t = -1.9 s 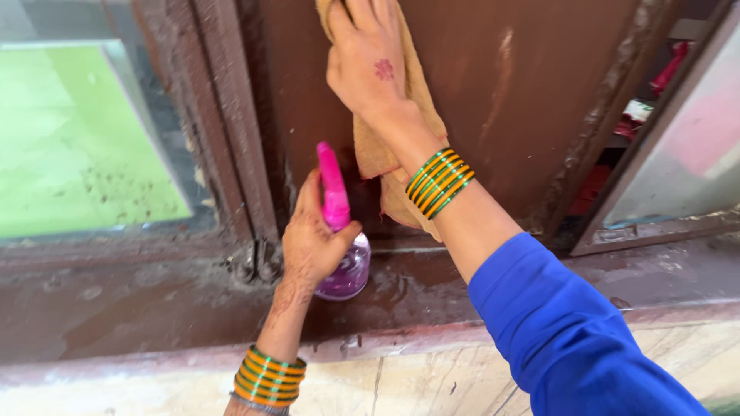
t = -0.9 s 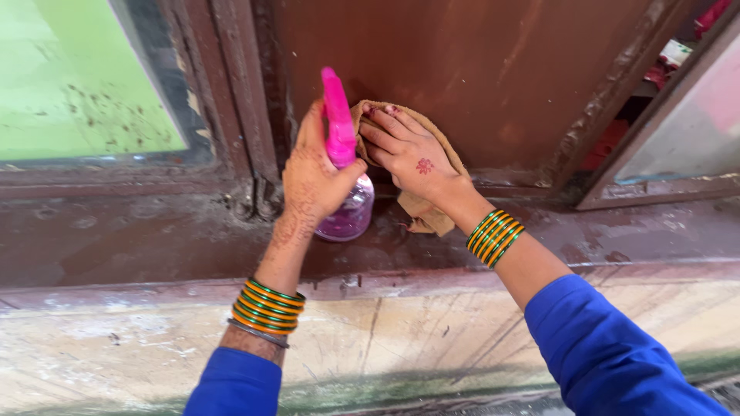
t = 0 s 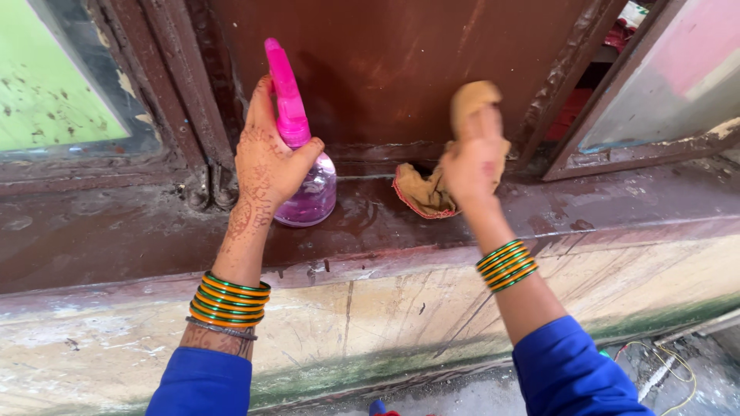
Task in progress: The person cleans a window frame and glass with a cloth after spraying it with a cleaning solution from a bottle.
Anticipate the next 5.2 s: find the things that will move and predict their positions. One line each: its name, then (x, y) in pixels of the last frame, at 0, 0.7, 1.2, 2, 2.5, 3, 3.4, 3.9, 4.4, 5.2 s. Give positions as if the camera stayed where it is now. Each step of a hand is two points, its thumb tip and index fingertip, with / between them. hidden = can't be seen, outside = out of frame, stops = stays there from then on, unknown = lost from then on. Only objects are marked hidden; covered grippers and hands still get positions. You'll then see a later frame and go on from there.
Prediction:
pink spray bottle: (301, 159) (301, 157) (300, 155) (294, 158) (294, 157) (295, 157) (297, 157) (297, 157) (296, 158) (204, 137)
tan cleaning cloth: (453, 164) (464, 170) (399, 184) (531, 187) (459, 204) (455, 209) (515, 189) (377, 180) (498, 172) (299, 183)
left hand: (315, 141)/(271, 74) (313, 142)/(272, 74) (312, 139)/(272, 72) (308, 140)/(267, 74) (306, 141)/(259, 76) (305, 143)/(258, 76) (310, 142)/(261, 75) (312, 142)/(261, 74) (312, 142)/(256, 75) (212, 107)/(134, 26)
right hand: (458, 146)/(466, 111) (475, 160)/(473, 151) (413, 172)/(422, 166) (522, 191)/(538, 170) (457, 208)/(463, 194) (455, 216)/(467, 197) (516, 184)/(530, 175) (377, 185)/(386, 171) (496, 174)/(532, 151) (287, 192)/(301, 165)

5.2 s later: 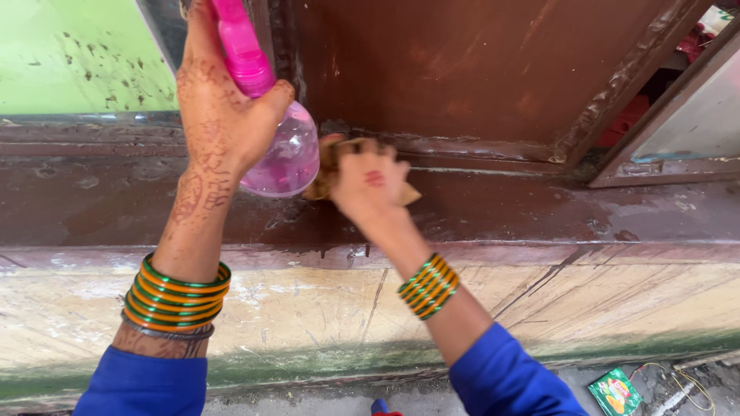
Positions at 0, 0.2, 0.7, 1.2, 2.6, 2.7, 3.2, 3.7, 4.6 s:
pink spray bottle: (267, 112) (253, 105) (294, 93) (295, 104) (364, 135) (370, 139) (429, 148) (499, 135) (687, 135)
tan cleaning cloth: (341, 168) (321, 175) (365, 218) (526, 198) (623, 205) (633, 204) (619, 204) (619, 174) outside
left hand: (277, 82)/outside (257, 73)/outside (309, 57)/outside (309, 73)/outside (380, 118)/(357, 30) (387, 121)/(367, 30) (447, 133)/(438, 52) (527, 124)/(533, 35) outside
right hand: (329, 176)/(344, 150) (297, 184)/(313, 168) (375, 237)/(375, 215) (531, 206)/(545, 186) (623, 210)/(647, 203) (634, 207)/(658, 205) (684, 159)/(688, 146) (687, 92)/outside outside

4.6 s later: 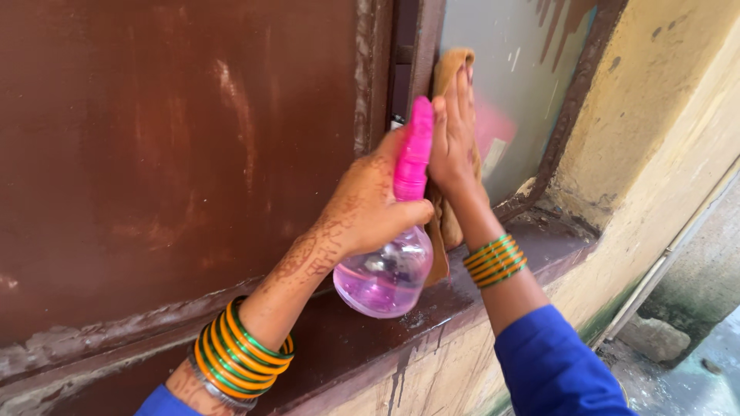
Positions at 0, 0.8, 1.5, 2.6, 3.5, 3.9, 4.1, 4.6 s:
pink spray bottle: (397, 229) (422, 206) (441, 173) (443, 153) (429, 152) (429, 157) (428, 159) (425, 163)
tan cleaning cloth: (449, 173) (465, 181) (489, 125) (497, 115) (481, 187) (462, 173) (462, 192) (471, 158)
left hand: (421, 209)/(416, 125) (451, 183)/(458, 116) (469, 151)/(469, 102) (469, 135)/(469, 87) (453, 135)/(449, 101) (450, 139)/(445, 101) (450, 142)/(446, 103) (448, 146)/(443, 103)
right hand: (438, 102)/(460, 67) (463, 104)/(492, 83) (443, 89)/(458, 58) (454, 55)/(474, 17) (466, 140)/(488, 123) (485, 85)/(495, 69) (493, 118)/(509, 107) (462, 90)/(485, 65)

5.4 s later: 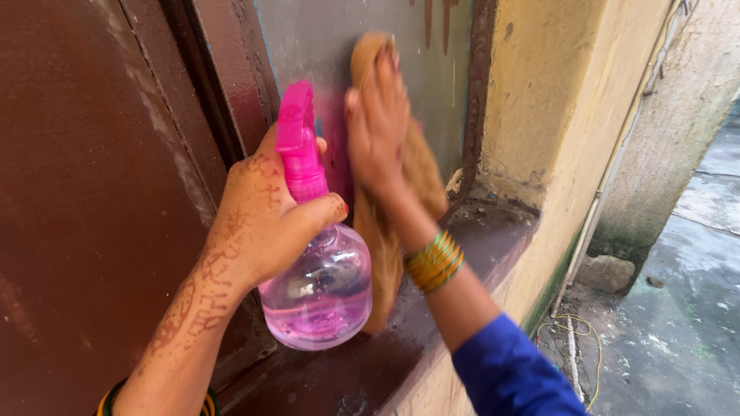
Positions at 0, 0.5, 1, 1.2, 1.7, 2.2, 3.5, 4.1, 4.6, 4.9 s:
pink spray bottle: (311, 237) (313, 236) (315, 235) (316, 230) (312, 230) (313, 229) (311, 230) (299, 274) (315, 380) (280, 394)
tan cleaning cloth: (395, 179) (432, 135) (436, 227) (417, 244) (408, 156) (440, 140) (412, 145) (372, 165) (363, 212) (361, 203)
left hand: (337, 206)/(316, 143) (337, 207)/(313, 125) (335, 206)/(315, 142) (340, 202)/(320, 146) (338, 205)/(320, 144) (336, 212)/(318, 156) (334, 199)/(307, 142) (323, 236)/(301, 168) (344, 335)/(327, 261) (301, 346)/(275, 271)
right hand: (353, 97)/(376, 56) (440, 29)/(461, 6) (436, 175)/(444, 171) (392, 188)/(410, 172) (365, 78)/(379, 39) (441, 27)/(454, 4) (349, 59)/(350, 47) (262, 73)/(257, 48) (291, 185)/(289, 135) unknown

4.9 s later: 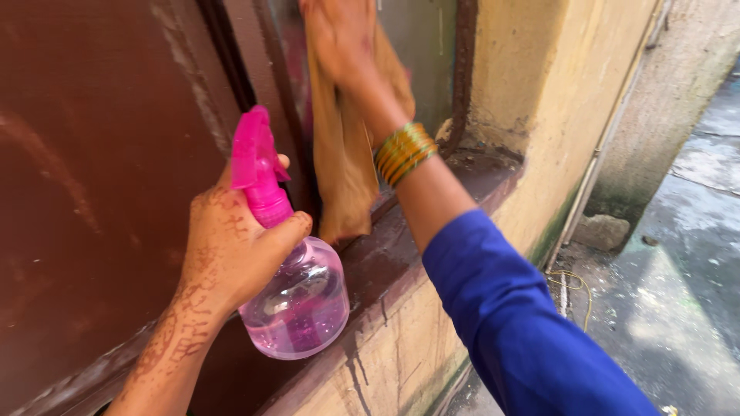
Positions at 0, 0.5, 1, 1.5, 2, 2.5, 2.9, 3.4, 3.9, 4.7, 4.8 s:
pink spray bottle: (286, 254) (270, 253) (292, 256) (302, 233) (307, 211) (308, 205) (312, 202) (315, 199) (315, 195) (107, 351) (84, 363)
tan cleaning cloth: (352, 131) (346, 112) (374, 166) (374, 209) (383, 177) (383, 201) (378, 164) (417, 166) (413, 184) (297, 163) (290, 165)
left hand: (301, 218)/(279, 164) (287, 218)/(262, 163) (308, 227)/(284, 171) (317, 204)/(292, 143) (321, 185)/(300, 134) (321, 182)/(298, 130) (326, 180)/(304, 119) (326, 179)/(315, 131) (327, 173)/(316, 127) (124, 303)/(74, 233) (99, 314)/(47, 241)

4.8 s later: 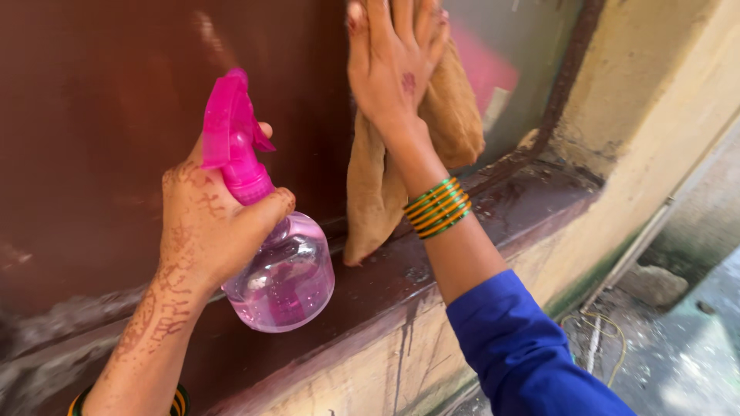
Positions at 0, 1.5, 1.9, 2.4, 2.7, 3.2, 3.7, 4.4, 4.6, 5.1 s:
pink spray bottle: (265, 226) (7, 249) outside outside outside outside (11, 387) (0, 392) outside outside
tan cleaning cloth: (410, 127) (327, 139) (266, 137) (281, 127) (248, 138) (262, 174) (279, 168) (284, 140) (258, 185) (270, 123)
left hand: (283, 194)/(262, 131) (103, 195)/(44, 128) (87, 199)/(24, 131) (20, 217)/outside outside (45, 291)/outside (96, 323)/outside (134, 317)/(8, 263) (140, 349)/outside outside
right hand: (356, 25)/outside (259, 67)/(279, 26) (165, 90)/(165, 43) (207, 36)/outside (143, 69)/(160, 20) (184, 126)/(197, 84) (234, 91)/(256, 52) (257, 63)/(269, 13) (206, 131)/(208, 82) (228, 33)/outside

